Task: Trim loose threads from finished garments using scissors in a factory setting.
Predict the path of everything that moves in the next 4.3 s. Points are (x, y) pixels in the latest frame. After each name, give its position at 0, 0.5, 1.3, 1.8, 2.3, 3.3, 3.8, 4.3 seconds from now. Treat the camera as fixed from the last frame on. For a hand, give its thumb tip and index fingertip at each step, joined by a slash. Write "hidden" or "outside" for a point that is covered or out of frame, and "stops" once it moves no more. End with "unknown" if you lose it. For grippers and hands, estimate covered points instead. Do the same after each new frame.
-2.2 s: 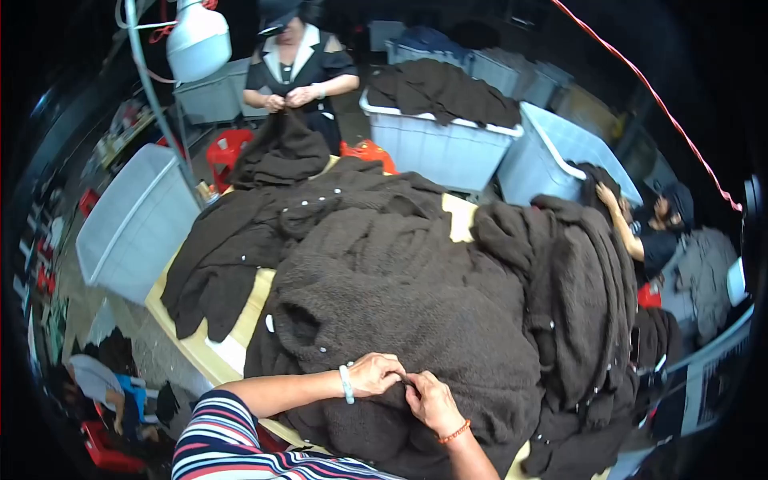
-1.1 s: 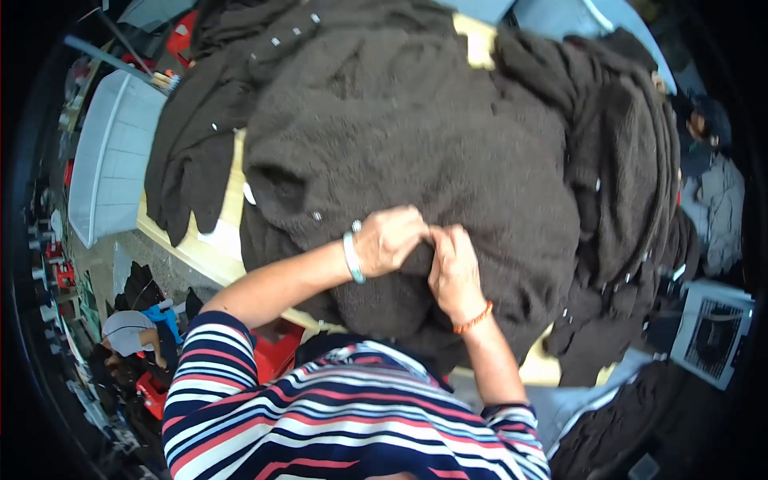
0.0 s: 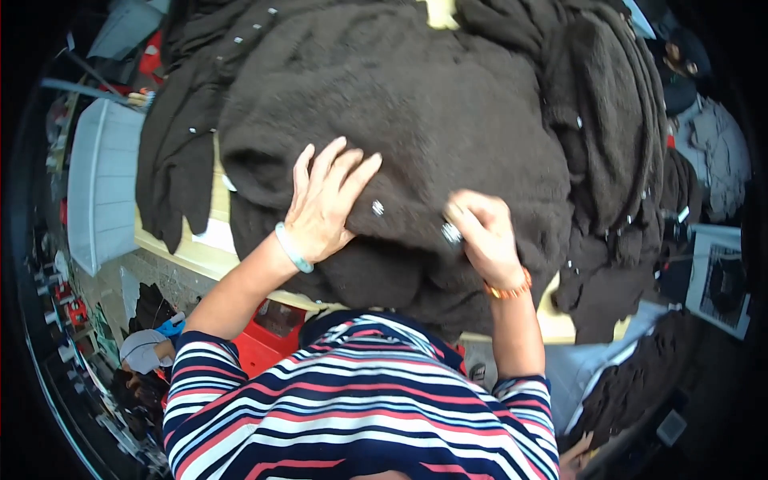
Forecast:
red air blow gun with metal nozzle: hidden hidden (399, 275) (399, 275) (395, 263) (420, 283) (429, 302) (498, 294)
dark brown buttoned cardigan: (396, 174) (445, 200) (320, 7) outside stops
dark brown buttoned cardigan: hidden (283, 106) (283, 106) (283, 106) (283, 106) (322, 175) (315, 153) (429, 154)
left hand: (360, 211)/(374, 164) (388, 255)/(405, 218) (216, 54)/(226, 34) (292, 191)/(300, 180) (375, 252)/(387, 229) (279, 126)/(273, 96) (196, 35)/(201, 30) unknown
right hand: (442, 207)/(447, 227) (466, 165)/(460, 140) outside (450, 315)/(452, 322) (379, 279)/(396, 271) (437, 299)/(436, 296) (429, 315)/(430, 319) (485, 307)/(480, 308)

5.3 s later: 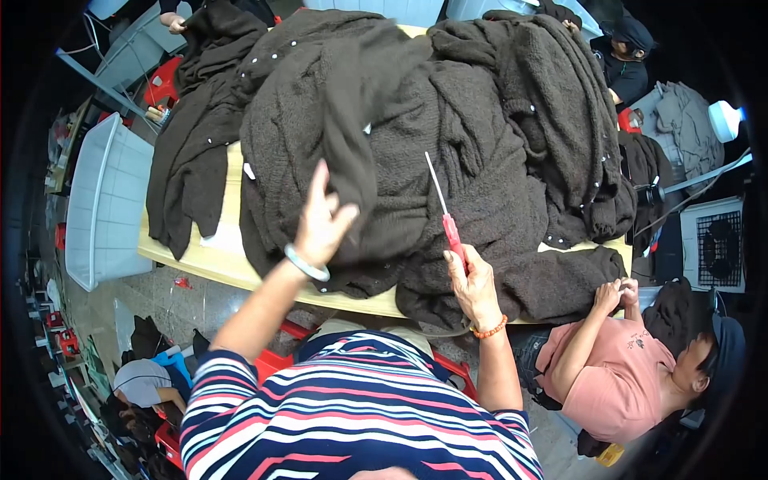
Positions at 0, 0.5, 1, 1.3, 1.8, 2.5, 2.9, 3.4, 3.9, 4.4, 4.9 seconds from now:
red air blow gun with metal nozzle: (451, 232) (431, 255) (433, 267) (448, 288) (431, 317) (434, 299) (432, 298) (431, 290) (428, 271) (430, 257) (418, 236)
dark brown buttoned cardigan: (354, 138) (387, 144) (376, 112) (442, 119) (394, 151) (394, 150) (397, 147) (394, 146) (394, 142) (391, 127) (381, 122)
left hand: (354, 212)/(322, 166) (322, 174)/(335, 166) (305, 114)/(319, 96) (418, 142)/(428, 142) (424, 217)/(426, 210) (421, 215)/(424, 212) (415, 210)/(418, 205) (409, 191)/(413, 185) (404, 198)/(409, 193) (396, 155)/(400, 152) (386, 162)/(389, 158)
right hand: (447, 253)/(449, 252) (430, 276)/(441, 271) (422, 279)/(443, 279) (436, 297)/(455, 298) (420, 332)/(430, 328) (428, 314)/(439, 314) (427, 313)/(436, 312) (425, 306)/(435, 302) (422, 287)/(432, 286) (425, 275)/(435, 272) (416, 256)/(426, 253)

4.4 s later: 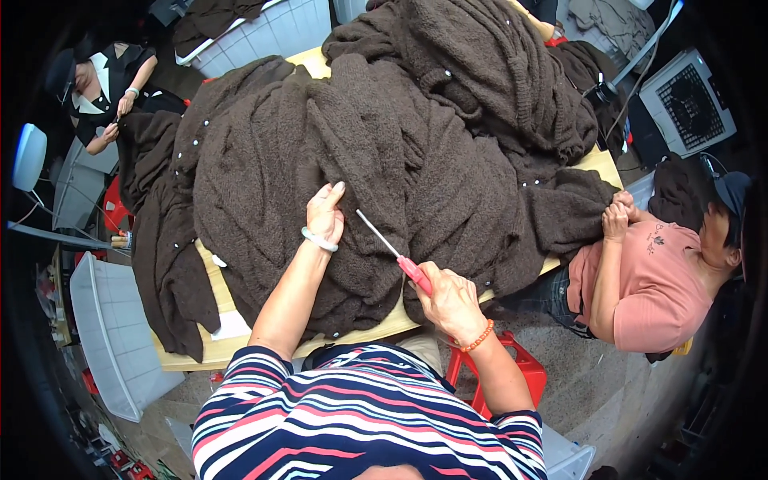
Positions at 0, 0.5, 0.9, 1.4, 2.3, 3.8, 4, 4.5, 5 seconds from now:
red air blow gun with metal nozzle: (410, 269) (392, 255) (393, 232) (396, 232) (472, 251) (445, 235) (465, 242) (429, 235) (437, 239)
dark brown buttoned cardigan: (330, 156) (315, 155) (315, 148) (335, 171) (266, 182) (269, 179) (266, 158) (264, 169) (269, 169)
left hand: (340, 185)/(343, 180) (334, 196)/(336, 191) (319, 156)/(322, 149) (346, 196)/(348, 196) (107, 244)/(103, 235) (358, 224)/(368, 183) (295, 129)/(297, 125) (293, 183)/(270, 145) (300, 142)/(298, 115)
right hand: (418, 285)/(425, 277) (400, 272)/(409, 264) (397, 249)/(406, 241) (402, 251)/(413, 242) (467, 266)/(472, 260) (442, 249)/(444, 241) (458, 250)/(458, 243) (429, 248)/(429, 236) (434, 252)/(437, 242)

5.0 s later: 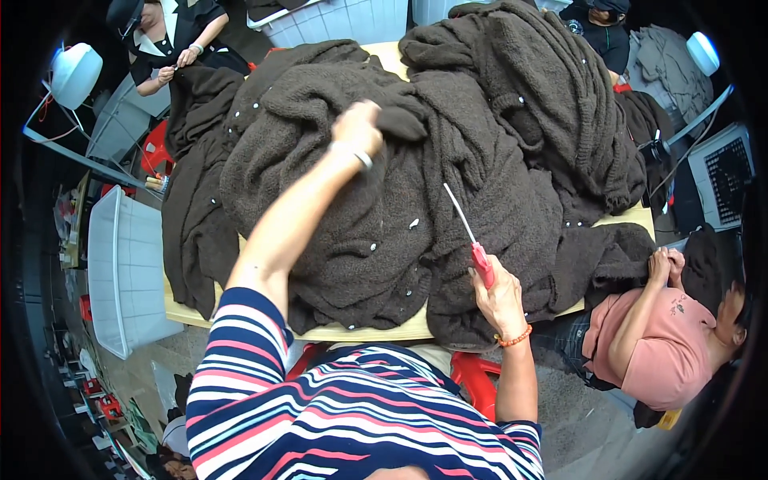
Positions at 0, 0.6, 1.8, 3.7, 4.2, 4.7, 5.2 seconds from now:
red air blow gun with metal nozzle: (480, 259) (453, 250) (429, 286) (422, 283) (409, 289) (419, 307) (426, 299)
dark brown buttoned cardigan: (330, 150) (323, 139) (332, 161) stops
left hand: (367, 132)/(371, 104) (340, 164)/(330, 140) (347, 222)/(357, 213) (361, 232)/(358, 206) (364, 211)/(363, 209) (361, 243)/(359, 229) (380, 222)/(369, 186)
right hand: (475, 271)/(479, 262) (453, 264)/(457, 254) (436, 302)/(442, 295) (431, 293)/(437, 290) (419, 299)/(428, 297) (428, 319)/(434, 316) (436, 313)/(441, 306)

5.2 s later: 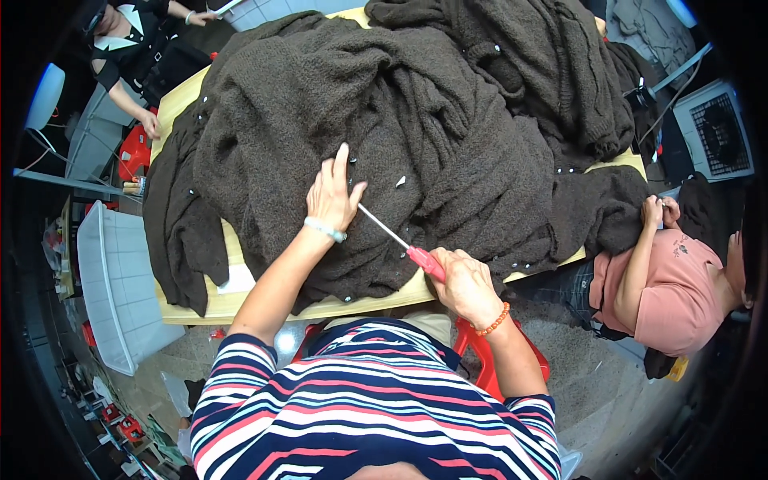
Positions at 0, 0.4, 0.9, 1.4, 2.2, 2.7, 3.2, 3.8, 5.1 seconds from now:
red air blow gun with metal nozzle: (421, 258) (411, 263) (409, 268) (412, 273) (348, 268) hidden hidden (588, 222) (460, 199)
dark brown buttoned cardigan: (306, 132) (309, 127) (298, 139) (300, 142) (232, 134) (249, 168) (643, 126) (473, 150) (473, 150)
dark brown buttoned cardigan: hidden hidden hidden hidden (358, 180) (358, 180) (358, 180) (358, 180) (312, 168)
left hand: (361, 185)/(345, 148) (355, 188)/(352, 183) (328, 208)/(316, 186) (348, 232)/(342, 224) (153, 229)/(140, 202) (201, 235)/(198, 196) (642, 96)/(653, 86) (458, 203)/(458, 187) (376, 189)/(398, 160)
right hand: (434, 271)/(437, 263) (422, 279)/(430, 274) (422, 280)/(425, 274) (422, 290)/(428, 283) (372, 279)/(371, 267) (379, 200)/(371, 172) (667, 161)/(675, 152) (575, 231)/(576, 231) (455, 215)/(457, 202)

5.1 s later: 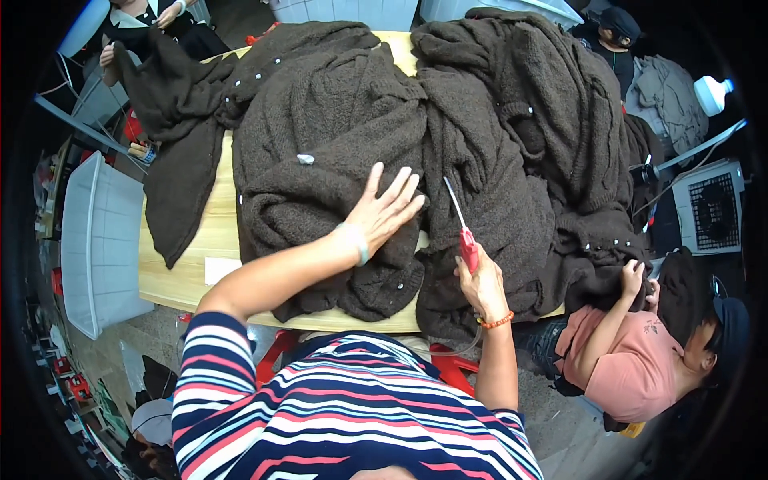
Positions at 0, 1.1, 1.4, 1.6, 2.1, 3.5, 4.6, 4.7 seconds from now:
red air blow gun with metal nozzle: (468, 245) (403, 296) (393, 294) (385, 296) (400, 269) (410, 265) (389, 260) (396, 257)
left hand: (395, 220)/(422, 197) (349, 247)/(359, 226) (326, 263)/(335, 238) (335, 248)/(337, 219) (338, 232)/(340, 231) (321, 190)/(320, 157) (326, 196)/(323, 191) (328, 207)/(324, 203)
right hand: (461, 259)/(465, 246) (416, 311)/(414, 295) (406, 309)/(404, 294) (402, 310)/(397, 294) (409, 285)/(414, 274) (416, 279)/(419, 272) (398, 275)/(405, 269) (405, 272)/(411, 268)

